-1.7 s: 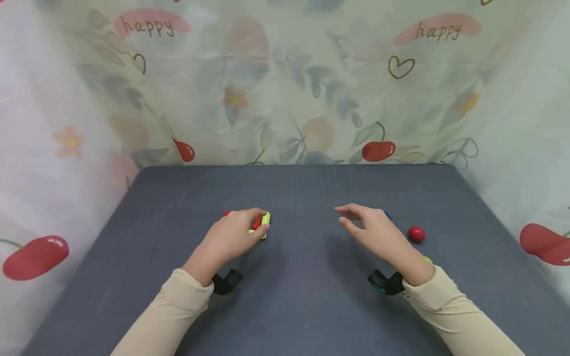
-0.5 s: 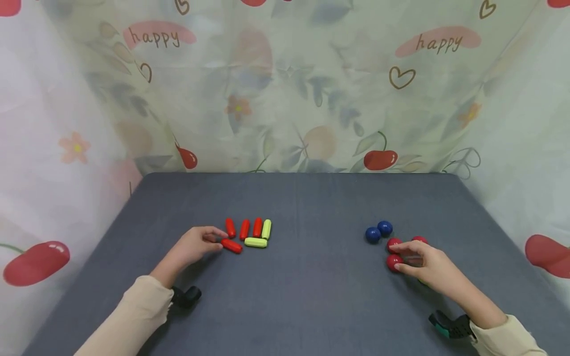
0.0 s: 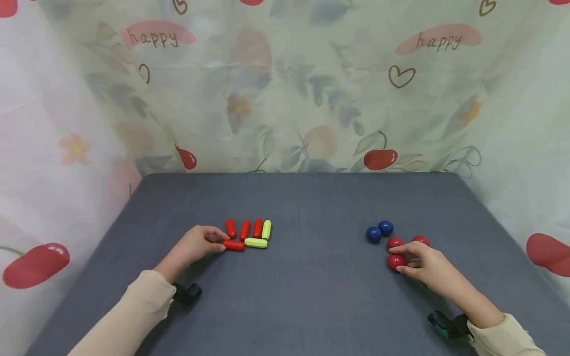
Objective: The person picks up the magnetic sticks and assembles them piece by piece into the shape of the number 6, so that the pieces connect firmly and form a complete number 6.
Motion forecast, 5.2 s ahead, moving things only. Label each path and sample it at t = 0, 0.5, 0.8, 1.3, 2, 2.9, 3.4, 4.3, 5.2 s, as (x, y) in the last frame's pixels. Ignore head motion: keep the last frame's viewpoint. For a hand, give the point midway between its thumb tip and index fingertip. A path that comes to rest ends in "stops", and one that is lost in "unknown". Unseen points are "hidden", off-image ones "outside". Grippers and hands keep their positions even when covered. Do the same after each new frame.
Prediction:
red magnetic stick: (233, 245) (234, 246) (234, 246) (233, 246) (233, 249) (300, 236) (304, 226) stops
left hand: (229, 242) (229, 243) (229, 243) (232, 243) (231, 245) (298, 233) (302, 225) stops

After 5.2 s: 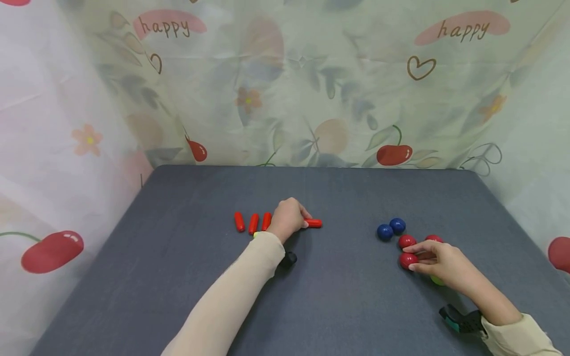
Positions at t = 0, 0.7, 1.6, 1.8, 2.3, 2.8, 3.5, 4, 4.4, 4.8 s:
red magnetic ball: (409, 260) (374, 233) (336, 219) (333, 221) stops
right hand: (401, 258) (369, 231) (331, 215) (328, 218) (325, 217) (324, 218) (323, 218) (323, 218) (324, 216) (332, 216)

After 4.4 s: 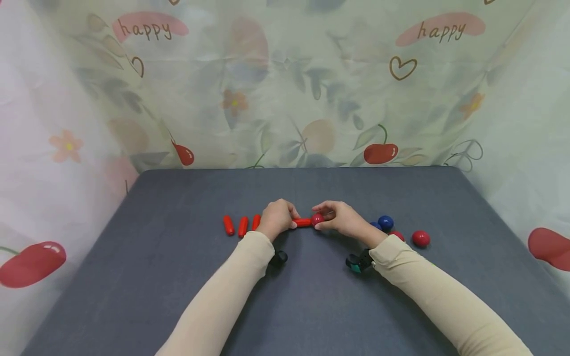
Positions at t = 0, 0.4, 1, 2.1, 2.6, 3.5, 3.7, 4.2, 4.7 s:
lime green magnetic ball: (428, 270) (428, 270) (428, 270) (428, 270) (428, 270) (429, 270) (425, 267) (404, 245) (361, 231)
right hand: (313, 217) (321, 216) (363, 210) (427, 252) (417, 261) (413, 265) (409, 263) (388, 243) (350, 231)

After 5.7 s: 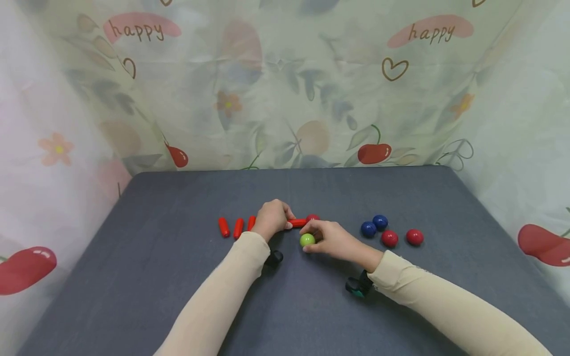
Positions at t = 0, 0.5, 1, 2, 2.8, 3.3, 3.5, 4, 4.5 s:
left hand: (293, 222) (293, 222) (293, 223) (293, 223) (293, 223) (293, 222) (293, 223) (293, 221) (301, 213)
right hand: (301, 239) (299, 242) (299, 241) (306, 212) (307, 218) stops

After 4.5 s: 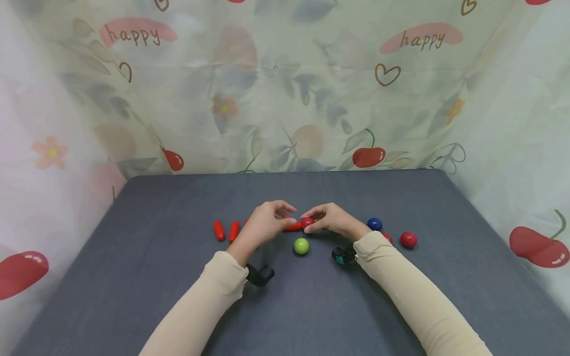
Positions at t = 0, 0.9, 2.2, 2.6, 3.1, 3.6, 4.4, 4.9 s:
lime green magnetic ball: (301, 246) (302, 246) (274, 222) (273, 224) stops
left hand: (296, 216) (308, 243) (278, 217) (277, 219) stops

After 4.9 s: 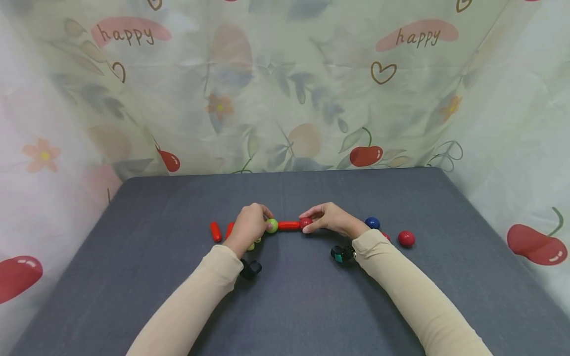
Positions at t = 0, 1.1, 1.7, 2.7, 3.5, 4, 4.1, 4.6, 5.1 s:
lime green magnetic stick: (250, 246) (245, 246) (244, 246) (240, 243) (258, 230) (267, 244) stops
left hand: (274, 222) (250, 240) (250, 247) (246, 240) (262, 224) (269, 237) (270, 238) stops

